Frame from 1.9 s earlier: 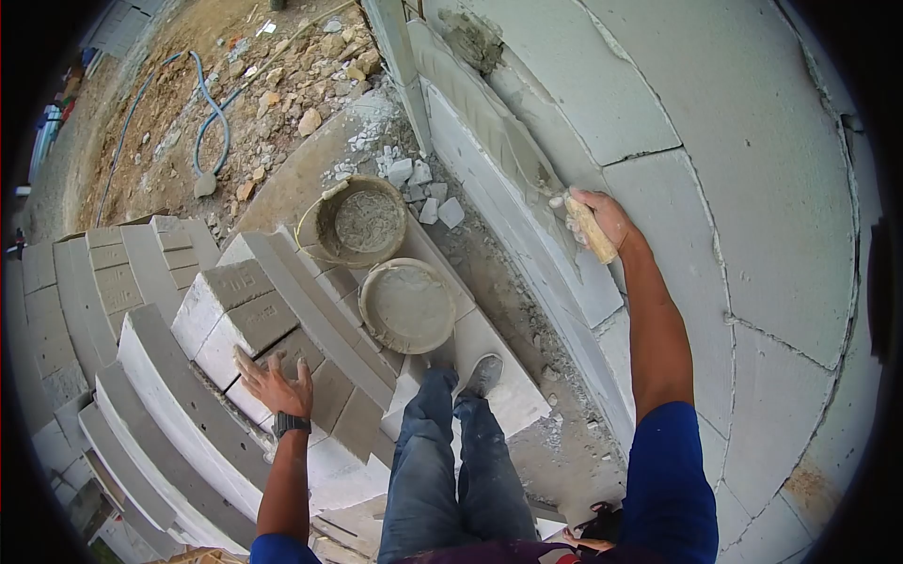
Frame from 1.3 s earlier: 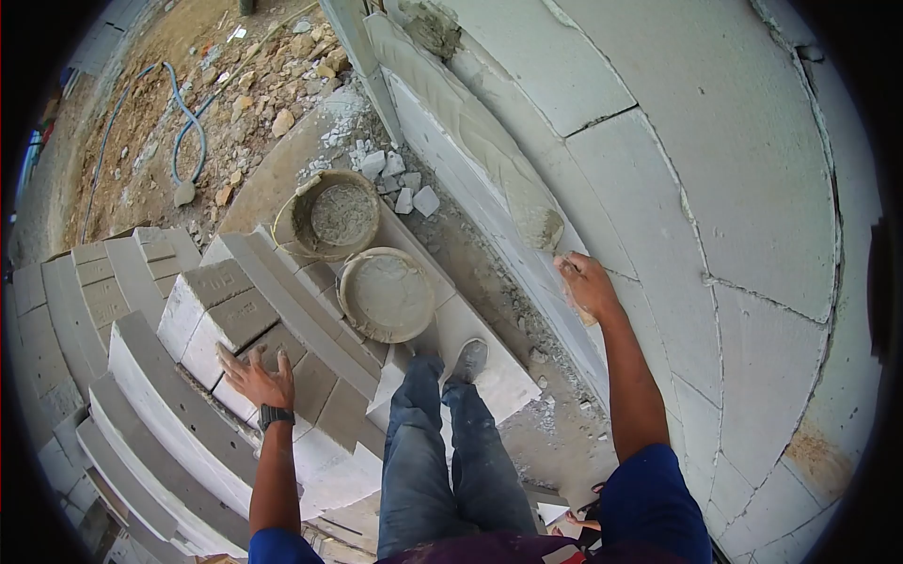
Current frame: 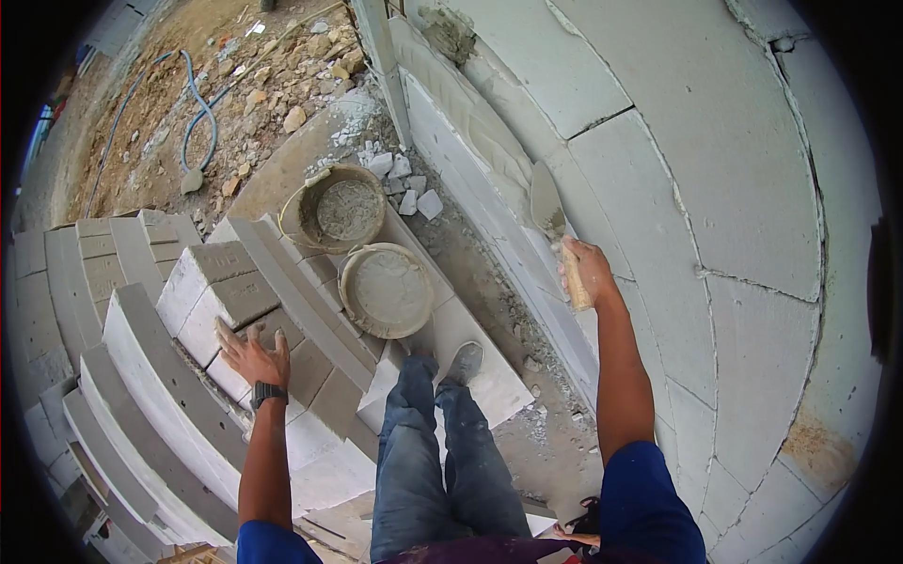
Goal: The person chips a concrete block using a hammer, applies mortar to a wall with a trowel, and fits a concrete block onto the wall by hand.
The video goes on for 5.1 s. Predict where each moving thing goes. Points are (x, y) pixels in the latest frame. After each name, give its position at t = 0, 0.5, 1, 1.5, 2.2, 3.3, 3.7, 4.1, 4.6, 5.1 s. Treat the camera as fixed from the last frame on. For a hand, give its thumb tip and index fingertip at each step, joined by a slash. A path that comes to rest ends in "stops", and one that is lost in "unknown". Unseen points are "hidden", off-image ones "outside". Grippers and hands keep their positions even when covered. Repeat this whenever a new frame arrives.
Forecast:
trowel with wooden handle: (557, 233) (460, 362) (400, 313) stops
right hand: (570, 240)/(559, 256) (458, 369)/(471, 359) (359, 387)/(369, 373) (353, 366)/(367, 355) (365, 258)/(378, 247) (374, 69)/(380, 68) (373, 56)/(375, 54) (365, 32)/(365, 29) outside (230, 257)/(230, 234)

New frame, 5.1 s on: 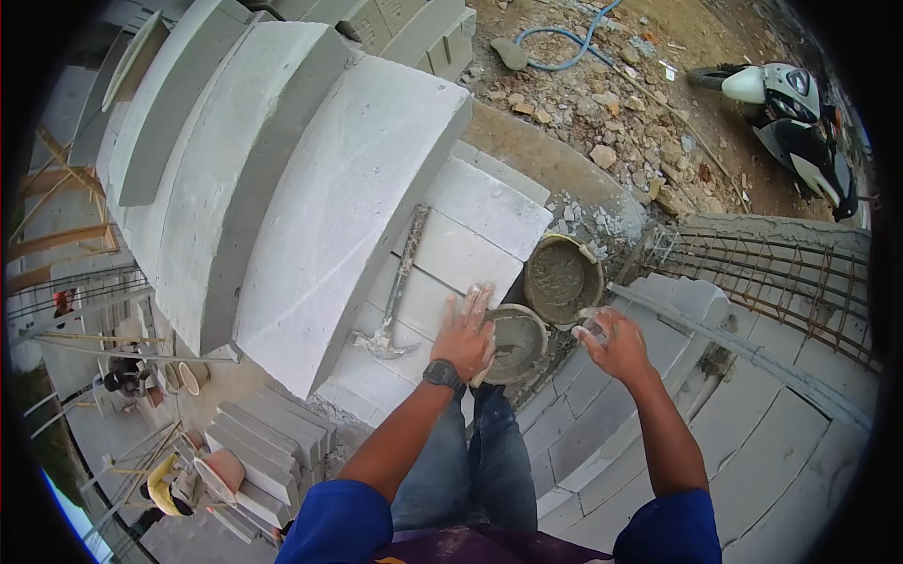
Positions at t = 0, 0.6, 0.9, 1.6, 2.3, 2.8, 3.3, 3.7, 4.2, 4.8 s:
mortar-stained hammer: (399, 286) (399, 289) (435, 313) (452, 303) stops
large light-grey concrete block: (353, 226) (353, 226) (345, 233) (359, 269) (315, 245) (348, 246) (423, 334) (493, 502) (482, 481) (409, 415)
left hand: (493, 340)/(488, 325) (374, 401)/(363, 389) (274, 371)/(281, 360) (233, 402)/(265, 382) (212, 394)/(241, 369) (236, 381)/(263, 360) (290, 394)/(298, 369) (318, 412)/(340, 389) (357, 400)/(374, 388) (263, 387)/(282, 387)
right hand: (582, 328)/(594, 307) (405, 326)/(390, 301) (438, 321)/(440, 299) (398, 85)/(459, 84) (236, 449)/(218, 423) (381, 60)/(436, 83) (593, 359)/(589, 310) outside outside (577, 436)/(575, 425)

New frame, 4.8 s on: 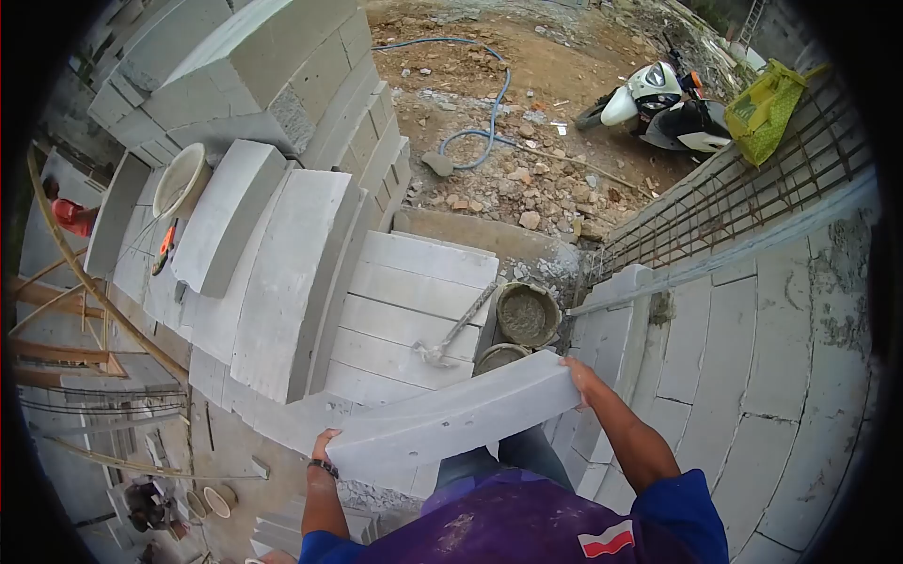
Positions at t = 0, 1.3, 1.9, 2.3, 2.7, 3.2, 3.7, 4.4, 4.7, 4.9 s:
large light-grey concrete block: (451, 416) (593, 407) (697, 427) (677, 387) (663, 371) (656, 353) (651, 343) stops
left hand: (334, 430)/(347, 431) (477, 302)/(466, 307) (683, 424)/(661, 416) (659, 394)/(654, 396) (635, 372)/(626, 385) (623, 408)/(612, 423) (623, 403)/(604, 414) (621, 402)/(616, 413) stops
right hand: (559, 359)/(562, 368) (610, 482)/(649, 415) (688, 459)/(731, 429) (671, 410)/(707, 384) (663, 383)/(695, 358) (657, 357)/(689, 336) (652, 346)/(682, 326) stops

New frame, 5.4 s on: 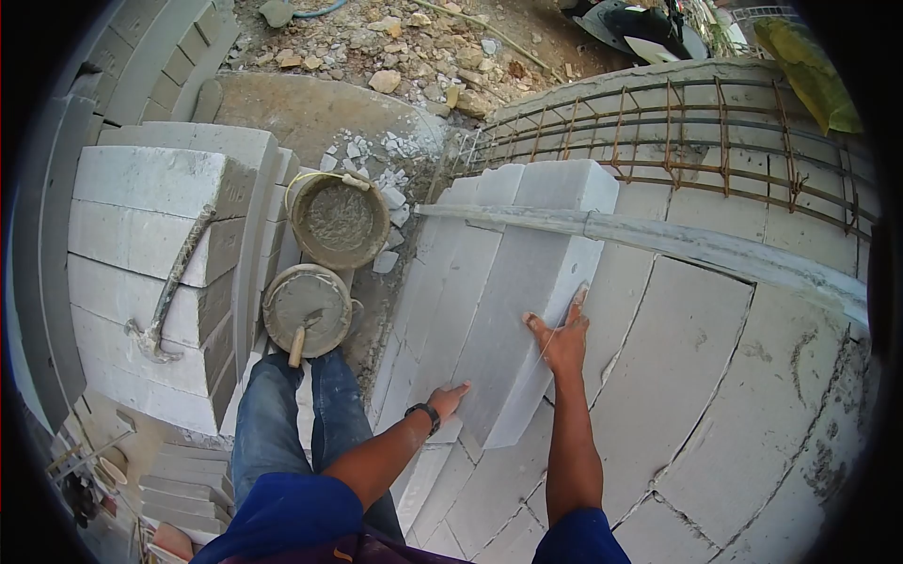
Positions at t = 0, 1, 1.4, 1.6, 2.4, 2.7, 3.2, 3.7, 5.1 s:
right hand: (526, 319)/(588, 291) (540, 307)/(585, 291) (538, 307)/(587, 290) (537, 307)/(585, 290) (538, 305)/(585, 291) (535, 307)/(585, 292) (532, 307)/(584, 292) (530, 308)/(583, 291) (537, 311)/(578, 291)

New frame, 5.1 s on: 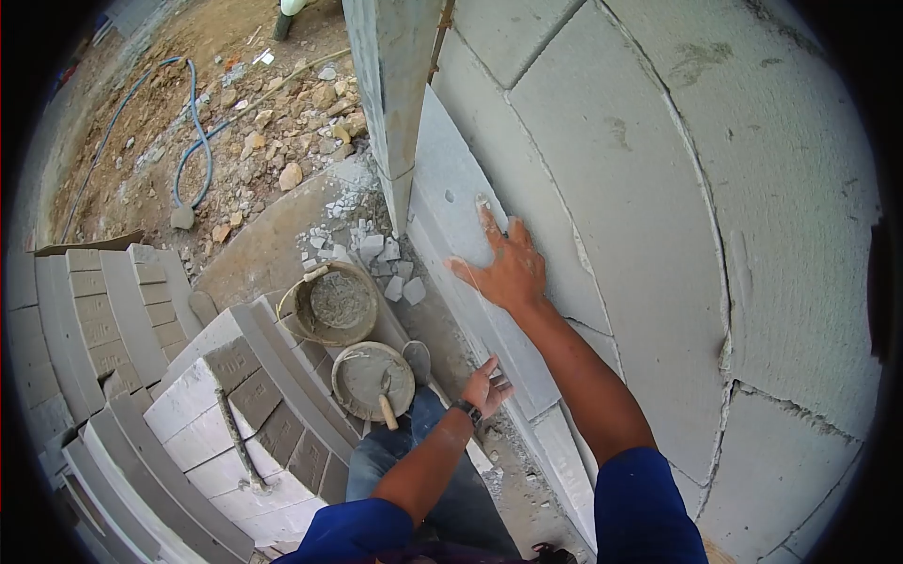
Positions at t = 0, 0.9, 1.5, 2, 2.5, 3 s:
left hand: (494, 354)/(501, 358) (394, 186)/(366, 153) (393, 193)/(376, 164) (394, 198)/(382, 170) (402, 194)/(384, 161) (406, 187)/(393, 158)
right hand: (452, 267)/(486, 207) (414, 186)/(422, 154) (419, 186)/(418, 165) (420, 196)/(420, 166) stops

